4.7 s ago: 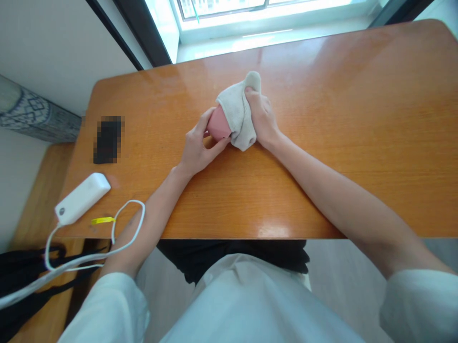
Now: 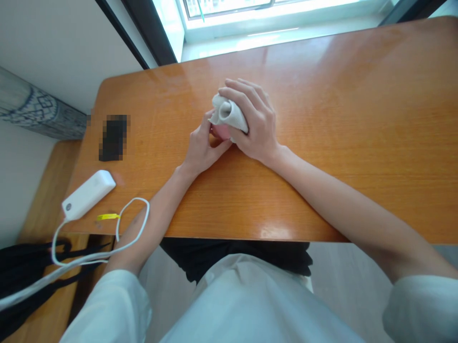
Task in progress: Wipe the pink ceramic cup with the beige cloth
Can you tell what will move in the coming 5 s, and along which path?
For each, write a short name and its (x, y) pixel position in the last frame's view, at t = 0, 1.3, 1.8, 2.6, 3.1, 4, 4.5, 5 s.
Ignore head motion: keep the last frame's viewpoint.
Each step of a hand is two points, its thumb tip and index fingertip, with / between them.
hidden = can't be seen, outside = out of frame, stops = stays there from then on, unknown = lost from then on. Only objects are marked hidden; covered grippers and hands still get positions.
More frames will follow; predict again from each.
pink ceramic cup: (222, 131) (225, 134) (227, 124) (226, 127) (223, 130) (222, 132) (222, 131) (228, 119)
beige cloth: (230, 112) (228, 109) (242, 98) (237, 104) (236, 110) (229, 113) (233, 113) (247, 104)
left hand: (239, 144)/(222, 117) (238, 143)/(225, 125) (241, 147)/(228, 120) (238, 143)/(227, 126) (236, 142)/(225, 123) (236, 144)/(224, 128) (237, 142)/(222, 130) (237, 141)/(223, 118)
right hand: (225, 121)/(219, 94) (227, 110)/(214, 102) (246, 87)/(236, 101) (231, 107)/(220, 104) (233, 112)/(221, 109) (226, 113)/(214, 109) (230, 111)/(217, 107) (251, 87)/(233, 96)

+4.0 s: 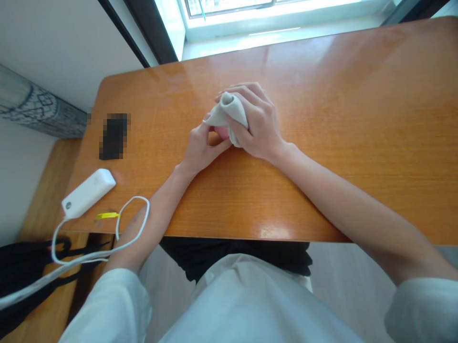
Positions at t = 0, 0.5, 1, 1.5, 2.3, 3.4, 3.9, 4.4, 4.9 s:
pink ceramic cup: (223, 131) (222, 131) (229, 118) (231, 116) (221, 128) (223, 119) (225, 139) (232, 150) (230, 151)
beige cloth: (230, 112) (234, 112) (247, 103) (252, 105) (238, 111) (246, 114) (245, 133) (239, 127) (246, 130)
left hand: (236, 143)/(224, 127) (237, 141)/(222, 129) (237, 141)/(223, 118) (237, 140)/(223, 117) (234, 138)/(221, 128) (223, 121)/(217, 112) (223, 125)/(226, 110) (235, 137)/(237, 127) (223, 134)/(231, 110)
right hand: (227, 112)/(215, 108) (230, 110)/(217, 106) (252, 86)/(234, 96) (257, 84)/(236, 102) (235, 106)/(220, 107) (249, 90)/(237, 111) (226, 107)/(229, 126) (218, 112)/(214, 124) unknown

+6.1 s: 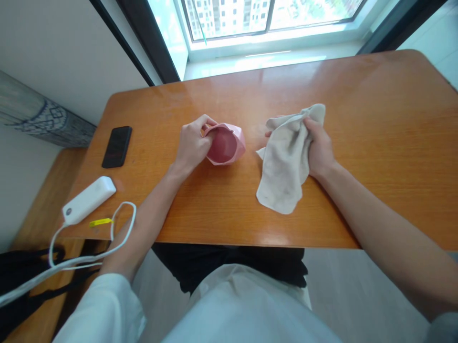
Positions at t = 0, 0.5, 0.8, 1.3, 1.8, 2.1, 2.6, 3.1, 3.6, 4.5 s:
pink ceramic cup: (225, 144) (233, 135) stops
beige cloth: (286, 159) (292, 151) (273, 175) (239, 215) (234, 213) (223, 153) (234, 211) (234, 191) (234, 182) (233, 190)
left hand: (217, 130)/(217, 130) (223, 128)/(223, 129) (240, 141)/(239, 135) (193, 193)/(191, 199) (183, 190)/(182, 191) (114, 127)/(108, 129) (165, 255)/(173, 258) (176, 194)/(176, 196) (196, 176)/(195, 163) (202, 222)/(203, 226)
right hand: (302, 117)/(281, 125) (313, 108)/(294, 120) (280, 133)/(262, 142) (276, 188)/(257, 179) (275, 188)/(277, 180) (332, 141)/(322, 132) (308, 254)/(290, 254) (291, 191)/(294, 190) (273, 164)/(271, 144) (223, 238)/(213, 227)

